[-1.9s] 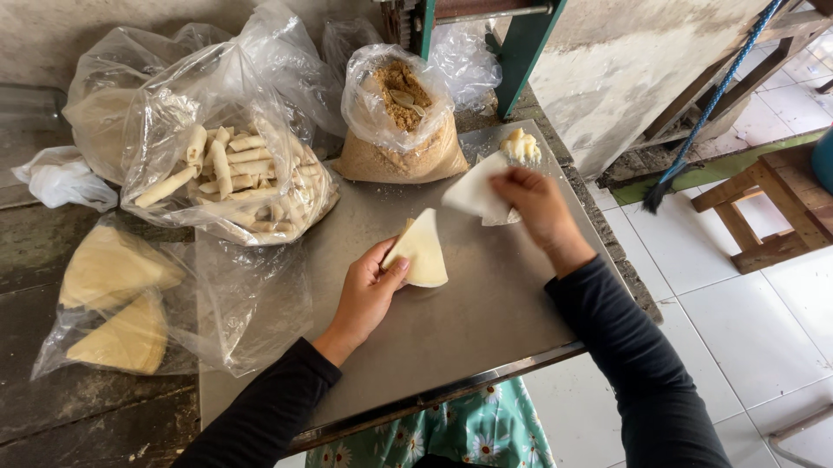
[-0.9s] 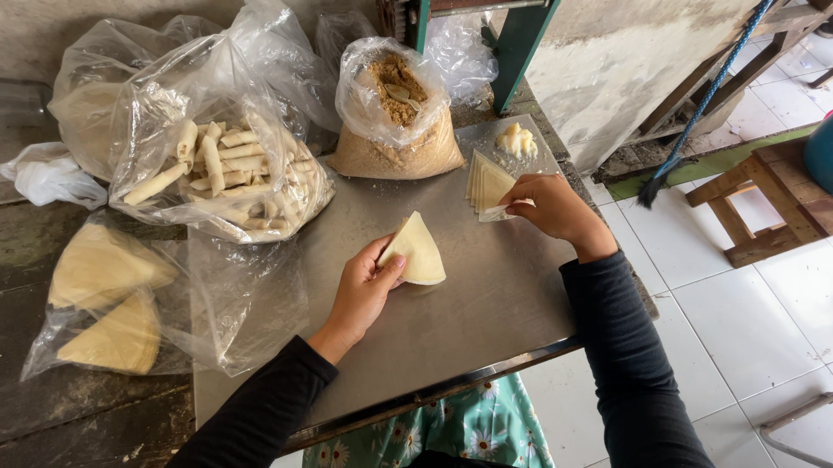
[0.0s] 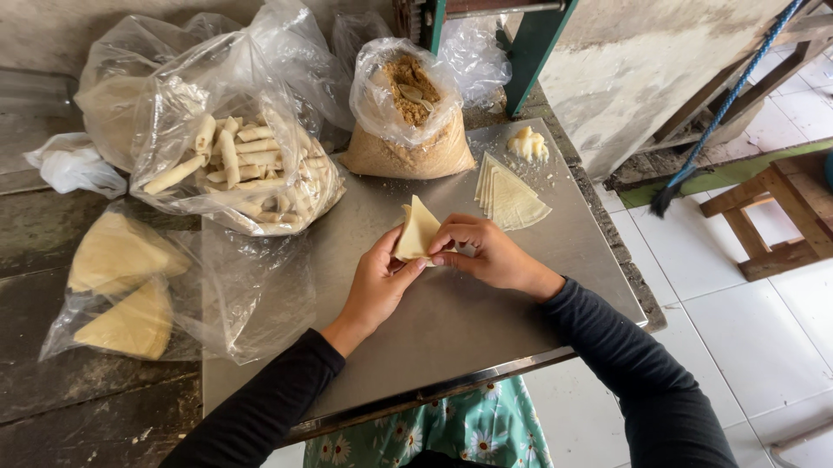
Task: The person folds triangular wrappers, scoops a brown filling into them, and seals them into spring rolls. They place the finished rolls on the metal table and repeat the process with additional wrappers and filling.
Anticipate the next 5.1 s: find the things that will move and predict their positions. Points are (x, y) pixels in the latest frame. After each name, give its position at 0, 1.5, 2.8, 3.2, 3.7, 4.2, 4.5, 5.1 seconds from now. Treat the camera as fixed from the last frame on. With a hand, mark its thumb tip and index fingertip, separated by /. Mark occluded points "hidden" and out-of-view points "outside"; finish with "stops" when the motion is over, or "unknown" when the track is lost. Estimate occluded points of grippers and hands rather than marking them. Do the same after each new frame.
stack of triangular wrappers: (416, 231) (431, 222) (433, 234) (432, 231) (424, 242) (432, 234) stops
thin triangular wrapper: hidden hidden hidden hidden hidden (507, 174) (511, 201) (511, 198)
left hand: (425, 259)/(420, 222) (431, 244)/(433, 214) (433, 243)/(432, 230) (432, 240)/(427, 236) (431, 243)/(423, 237) (420, 240)/(424, 227) stops
right hand: (437, 262)/(433, 255) (440, 250)/(442, 242) (449, 238)/(443, 231) (451, 236)/(445, 234) (442, 250)/(440, 238) (535, 164)/(530, 165) (513, 201)/(507, 198) (521, 220)/(515, 215)

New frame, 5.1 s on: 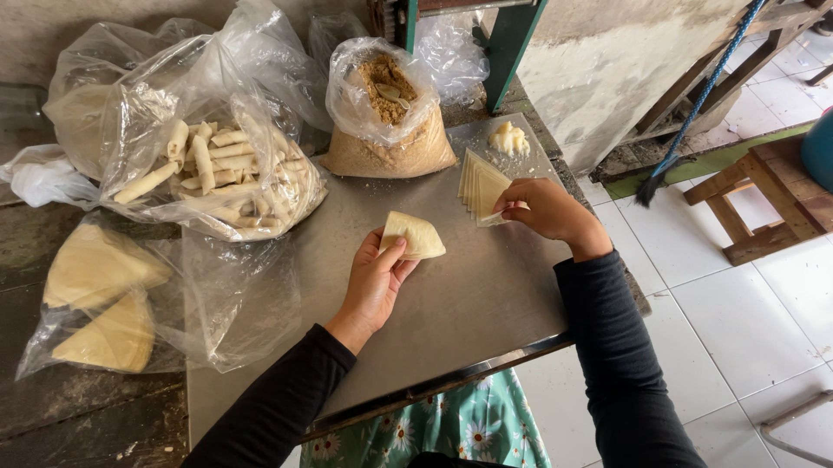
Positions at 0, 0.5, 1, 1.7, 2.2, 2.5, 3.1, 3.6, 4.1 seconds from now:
thin triangular wrapper: hidden hidden hidden (435, 232) (532, 158) (496, 203) (498, 201) (504, 205) (504, 205)
left hand: (400, 238)/(403, 227) (420, 254)/(414, 225) (422, 250)/(415, 225) (422, 247)/(416, 238) (399, 239)/(404, 227) (401, 240)/(404, 224) (405, 241)/(408, 223) (433, 267)/(430, 228) (432, 261)/(431, 235)
right hand: (504, 215)/(497, 210) (444, 257)/(439, 236) (433, 251)/(431, 244) (435, 247)/(428, 222) (519, 170)/(519, 166) (505, 210)/(499, 206) (508, 215)/(502, 210) (440, 266)/(433, 245) (441, 266)/(432, 246)

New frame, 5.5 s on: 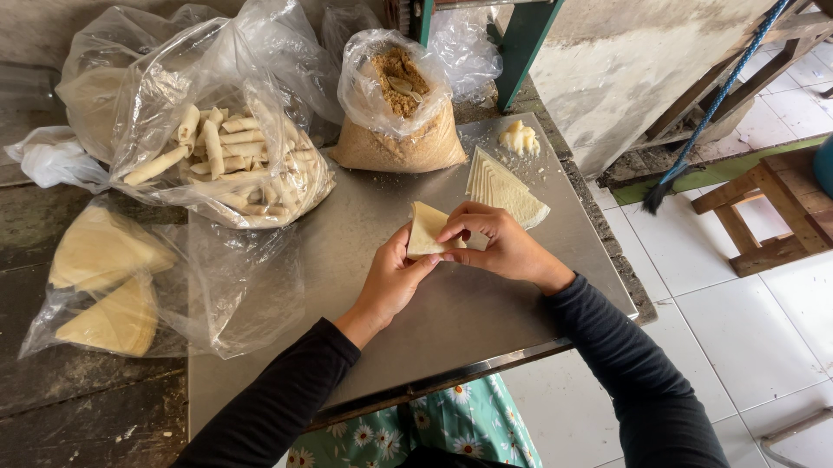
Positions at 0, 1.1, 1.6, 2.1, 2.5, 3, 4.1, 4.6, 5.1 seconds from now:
stack of triangular wrappers: (427, 230) (427, 230) (423, 224) (436, 235) (437, 236) (435, 231) (438, 246) (439, 235) (440, 236)
thin triangular wrapper: hidden hidden hidden (532, 160) (511, 202) (510, 204) (524, 201) hidden hidden
thin triangular wrapper: hidden hidden hidden hidden hidden hidden (454, 219) (513, 208) (510, 209)
left hand: (438, 254)/(439, 227) (436, 244)/(438, 223) (431, 241)/(437, 226) (424, 236)/(432, 222) (425, 238)/(433, 224) (435, 258)/(432, 217) (436, 252)/(442, 230) (429, 244)/(436, 223) (431, 245)/(435, 222)
right hand: (448, 260)/(440, 241) (444, 247)/(437, 243) (437, 257)/(436, 245) (539, 160)/(533, 151) (524, 211)/(514, 208) (510, 232)/(504, 216) (464, 221)/(461, 218) (522, 204)/(517, 199) (522, 229)/(514, 224)

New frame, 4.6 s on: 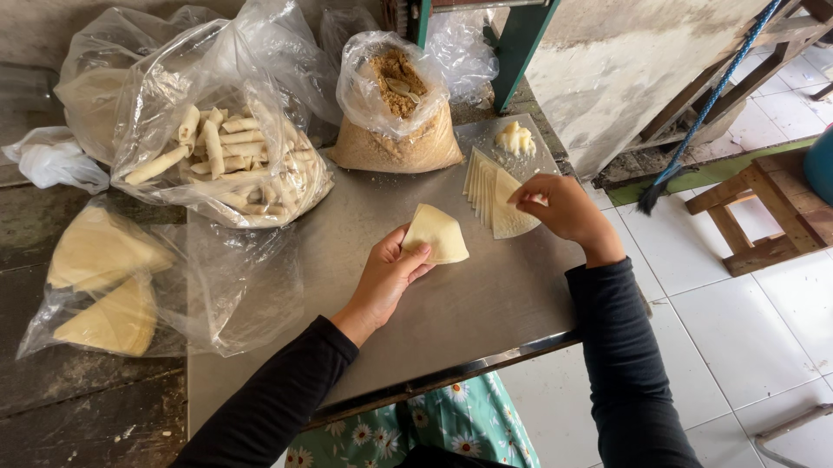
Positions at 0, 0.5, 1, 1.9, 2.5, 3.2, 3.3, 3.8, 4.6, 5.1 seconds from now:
thin triangular wrapper: hidden hidden hidden hidden hidden hidden hidden hidden (545, 161) (515, 217)
left hand: (426, 244)/(433, 223) (428, 245)/(432, 222) (437, 259)/(435, 221) (434, 255)/(436, 222) (433, 257)/(436, 222) (439, 260)/(437, 223) (442, 261)/(438, 224) (447, 264)/(442, 225) (432, 250)/(441, 236) (431, 253)/(439, 233)
right hand: (518, 203)/(514, 199) (519, 228)/(510, 223) (458, 259)/(455, 232) (522, 210)/(518, 206) (530, 230)/(524, 228) (447, 263)/(443, 256) (450, 263)/(446, 256) (453, 262)/(450, 259) (554, 166)/(549, 163) (532, 228)/(521, 224)

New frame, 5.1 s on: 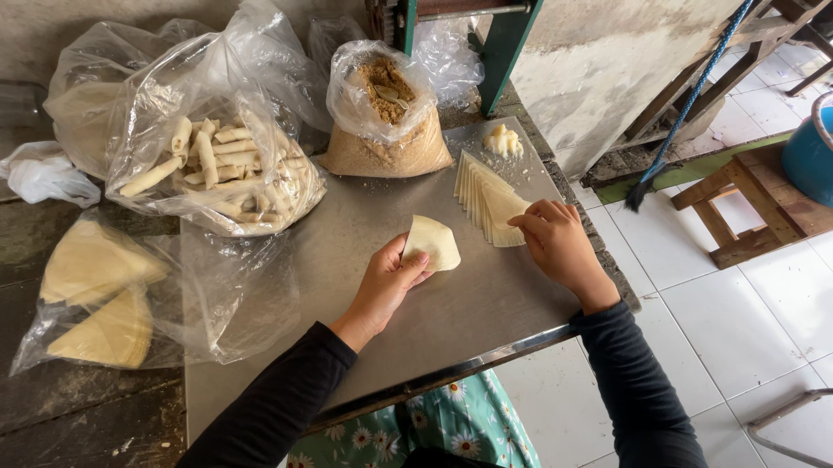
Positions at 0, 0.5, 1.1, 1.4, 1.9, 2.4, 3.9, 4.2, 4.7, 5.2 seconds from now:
thin triangular wrapper: hidden hidden hidden hidden (539, 182) (512, 224) hidden hidden hidden hidden
left hand: (425, 253)/(432, 234) (426, 255)/(432, 235) (439, 271)/(441, 237) (436, 265)/(441, 240) (428, 258)/(434, 239) (426, 259)/(434, 238) (424, 258)/(432, 237) (423, 258)/(432, 238) (427, 264)/(436, 237) (437, 269)/(440, 236)
right hand: (522, 226)/(511, 223) (526, 242)/(515, 237) (472, 277)/(470, 253) (443, 273)/(441, 262) (555, 179)/(546, 169) (540, 230)/(514, 225) (536, 214)/(520, 208) (536, 243)/(510, 234) (522, 260)/(508, 244) (446, 275)/(444, 260)

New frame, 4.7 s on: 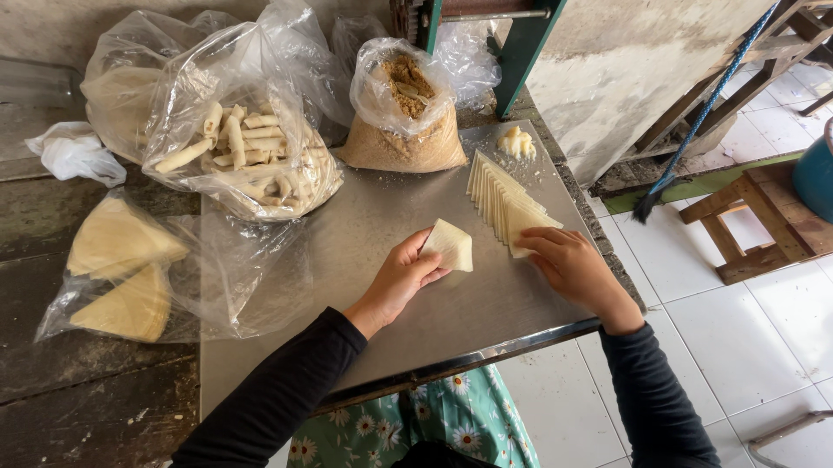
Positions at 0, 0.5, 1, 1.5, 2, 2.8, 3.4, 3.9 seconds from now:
stack of triangular wrappers: (449, 247) (446, 240) (447, 242) (448, 245) (449, 246) (525, 237) (530, 239) (534, 244)
thin triangular wrapper: hidden hidden (557, 194) (524, 233) (525, 231) hidden hidden hidden
left hand: (437, 255)/(447, 230) (447, 261)/(452, 229) (438, 250)/(446, 228) (439, 252)/(446, 229) (439, 254)/(445, 227) (517, 246)/(501, 224) (521, 250)/(505, 234) (523, 255)/(507, 237)
right hand: (530, 257)/(517, 240) (456, 266)/(455, 251) (566, 194)/(554, 186) (553, 250)/(528, 238) (531, 258)/(524, 241) (535, 225)/(536, 215) (539, 214)/(539, 210) (547, 157)/(516, 132)

